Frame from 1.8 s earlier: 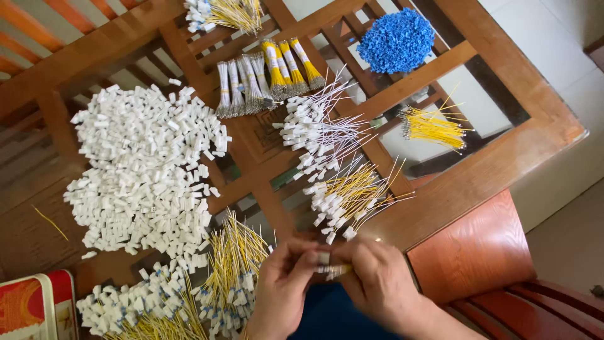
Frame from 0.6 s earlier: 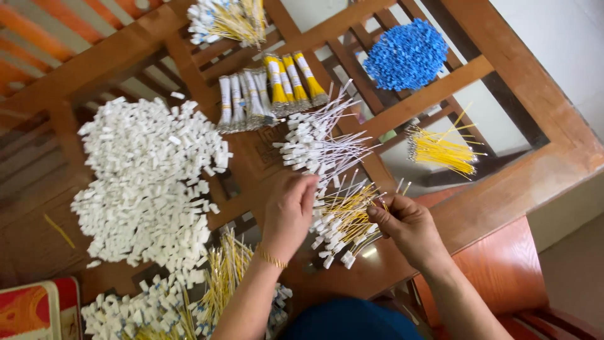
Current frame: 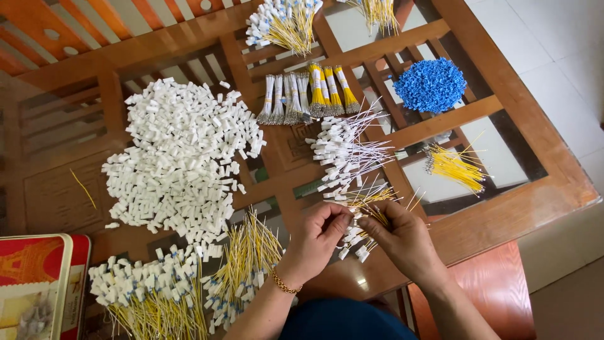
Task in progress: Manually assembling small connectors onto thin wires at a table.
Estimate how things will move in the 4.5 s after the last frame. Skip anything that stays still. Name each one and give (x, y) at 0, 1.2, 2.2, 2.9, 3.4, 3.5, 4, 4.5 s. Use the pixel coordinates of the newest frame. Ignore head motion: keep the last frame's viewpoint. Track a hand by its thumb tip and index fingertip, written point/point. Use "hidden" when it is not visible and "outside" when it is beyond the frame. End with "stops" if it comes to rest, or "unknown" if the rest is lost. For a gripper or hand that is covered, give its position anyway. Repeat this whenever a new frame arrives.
small bunch of yellow wires: (372, 213) (375, 217) (375, 215) (375, 214) (451, 172) (421, 177) (403, 177) (400, 189)
left hand: (349, 220)/(353, 217) (333, 213)/(342, 209) (337, 214)/(343, 209) (354, 217)/(355, 215) (350, 172)/(350, 167) (349, 160)/(345, 160) (333, 147)/(337, 147) (336, 140)/(334, 139)
right hand: (364, 224)/(362, 212) (369, 227)/(372, 221) (365, 220)/(370, 224) (374, 221)/(375, 218) (450, 181)/(448, 184) (425, 185)/(424, 185) (402, 182)/(400, 181) (401, 195)/(397, 198)

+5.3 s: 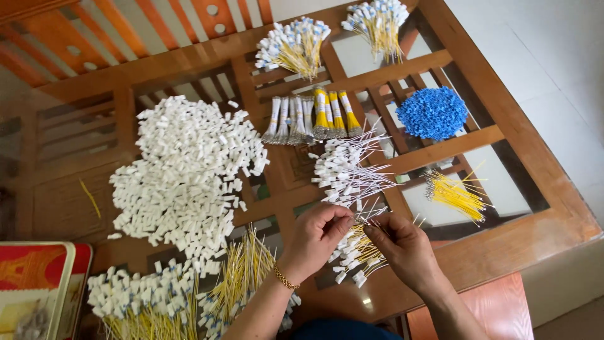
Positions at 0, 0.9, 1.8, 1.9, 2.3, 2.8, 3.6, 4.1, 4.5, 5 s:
small bunch of yellow wires: (373, 224) (373, 239) (366, 238) (366, 236) (387, 215) (419, 202) (389, 205) (376, 213) (375, 223) (372, 230)
white connector with wire: (354, 217) (345, 237) (351, 241) (352, 240) (350, 233) hidden hidden hidden hidden hidden
white connector with wire: hidden hidden hidden hidden hidden hidden (346, 181) (355, 217) (345, 223) (352, 232)
left hand: (351, 223)/(351, 218) (336, 238)/(346, 229) (347, 242)/(353, 234) (349, 242)/(355, 235) (350, 236)/(353, 232) (352, 193)/(345, 189) (345, 182)/(349, 176) (354, 225)/(359, 220) (341, 223)/(344, 216) (350, 232)/(353, 225)
right hand: (369, 233)/(367, 228) (367, 249)/(365, 240) (362, 249)/(361, 244) (364, 248)/(364, 245) (387, 227)/(378, 223) (420, 208)/(421, 208) (385, 210)/(384, 209) (379, 219)/(374, 217) (369, 235)/(367, 230) (366, 240)/(367, 232)

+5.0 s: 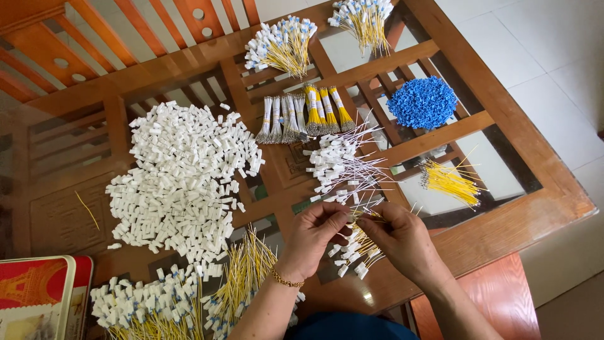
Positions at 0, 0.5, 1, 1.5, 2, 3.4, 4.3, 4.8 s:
small bunch of yellow wires: (368, 215) (364, 214) (404, 190) (402, 191) (390, 190) (386, 230) (376, 225) (389, 202)
white connector with wire: hidden hidden hidden (322, 164) (355, 174) (361, 228) (361, 230) (353, 221)
left hand: (346, 219)/(349, 212) (346, 216)/(350, 211) (340, 222)/(339, 218) (322, 171)/(321, 166) (354, 178)/(357, 175) (354, 225)/(359, 220) (355, 227)/(357, 223) (353, 225)/(352, 222)
right hand: (363, 226)/(363, 218) (361, 223)/(365, 227) (409, 192)/(401, 192) (395, 199)/(400, 195) (384, 194)/(384, 199) (381, 243)/(381, 234) (375, 236)/(381, 242) (392, 211)/(387, 209)

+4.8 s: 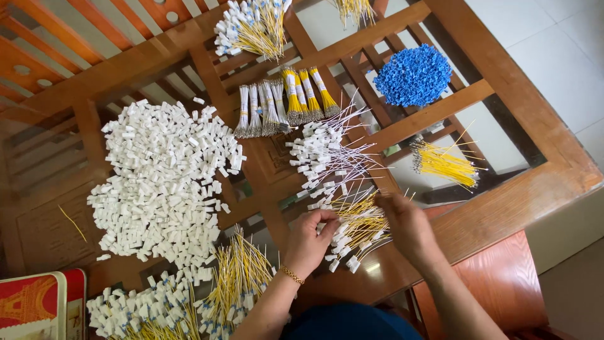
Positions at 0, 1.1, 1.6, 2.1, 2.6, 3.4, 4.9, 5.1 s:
small bunch of yellow wires: (379, 195) (368, 203) (361, 231) (367, 238) (366, 237) (354, 232) (360, 209) (353, 223)
white connector with wire: hidden (339, 199) (344, 218) (341, 221) (344, 223) (341, 228) (310, 263) (310, 263)
white connector with wire: hidden hidden hidden hidden hidden hidden (330, 200) (332, 223)
left hand: (340, 223)/(339, 220) (340, 208)/(341, 203) (343, 237)/(345, 236) (337, 239)/(340, 233) (340, 237)/(344, 231) (339, 235)/(339, 231) (333, 207)/(333, 199) (323, 228)/(330, 217)
right hand: (383, 205)/(377, 202) (357, 214)/(358, 212) (353, 241)/(357, 235) (362, 249)/(362, 242) (360, 246)/(361, 242) (348, 242)/(351, 241) (355, 219)/(358, 208) (356, 235)/(355, 228)

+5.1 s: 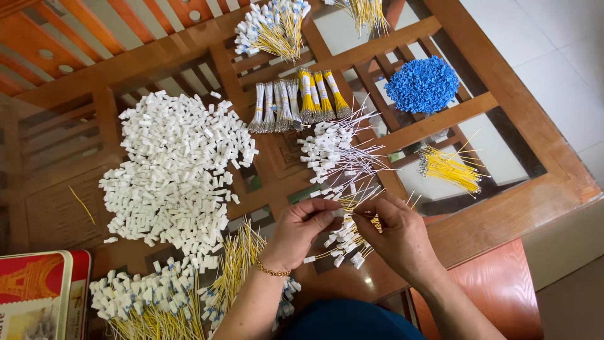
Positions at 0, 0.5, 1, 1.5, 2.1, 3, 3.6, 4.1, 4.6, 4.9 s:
small bunch of yellow wires: (359, 212) (359, 228) (358, 231) (402, 191) (391, 182) (359, 219) (357, 232) (357, 236) (357, 225) (358, 208)
white connector with wire: (338, 212) (342, 229) (345, 233) hidden hidden hidden hidden hidden hidden hidden
white connector with wire: hidden hidden hidden hidden (357, 168) (343, 220) (349, 233) (348, 236) (350, 226) (337, 209)
left hand: (330, 217)/(336, 206) (333, 231)/(340, 222) (338, 234)/(343, 227) (339, 202)/(338, 197) (360, 176)/(359, 167) (342, 224)/(340, 213) (344, 238)/(347, 231) (343, 241)/(345, 234) (345, 232)/(347, 226) (335, 217)/(337, 210)
right hand: (361, 222)/(360, 216) (359, 236)/(356, 229) (357, 237)/(357, 237) (401, 197)/(400, 190) (386, 192)/(386, 186) (360, 226)/(363, 222) (362, 239)/(365, 237) (358, 242)/(359, 238) (359, 226)/(361, 225) (360, 213)/(362, 205)

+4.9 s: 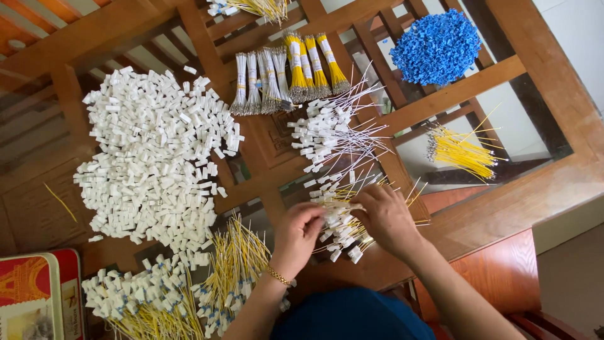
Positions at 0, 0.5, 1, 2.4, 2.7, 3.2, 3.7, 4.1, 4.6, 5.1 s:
white connector with wire: hidden (308, 260) (325, 248) hidden hidden hidden hidden hidden hidden hidden
single yellow wire: hidden hidden hidden (447, 137) (413, 163) (433, 182) (402, 199) (396, 199) (382, 209) (379, 214)
white connector with wire: hidden hidden hidden hidden hidden hidden hidden (333, 181) (328, 183) (316, 188)
left hand: (325, 218)/(327, 210) (306, 263)/(301, 261) (324, 257)/(324, 252) (355, 197)/(346, 191) (341, 186)/(327, 177) (315, 184)/(314, 173) (329, 183)/(327, 181) (337, 187)/(326, 180) (327, 189)/(325, 187) (312, 192)/(318, 184)
right hand: (353, 212)/(356, 202) (345, 223)/(339, 197) (360, 214)/(361, 208) (453, 139)/(453, 136) (429, 175)/(425, 172) (441, 194)/(435, 190) (415, 215)/(411, 205) (408, 214)/(402, 212) (377, 224)/(377, 225) (377, 223)/(376, 217)

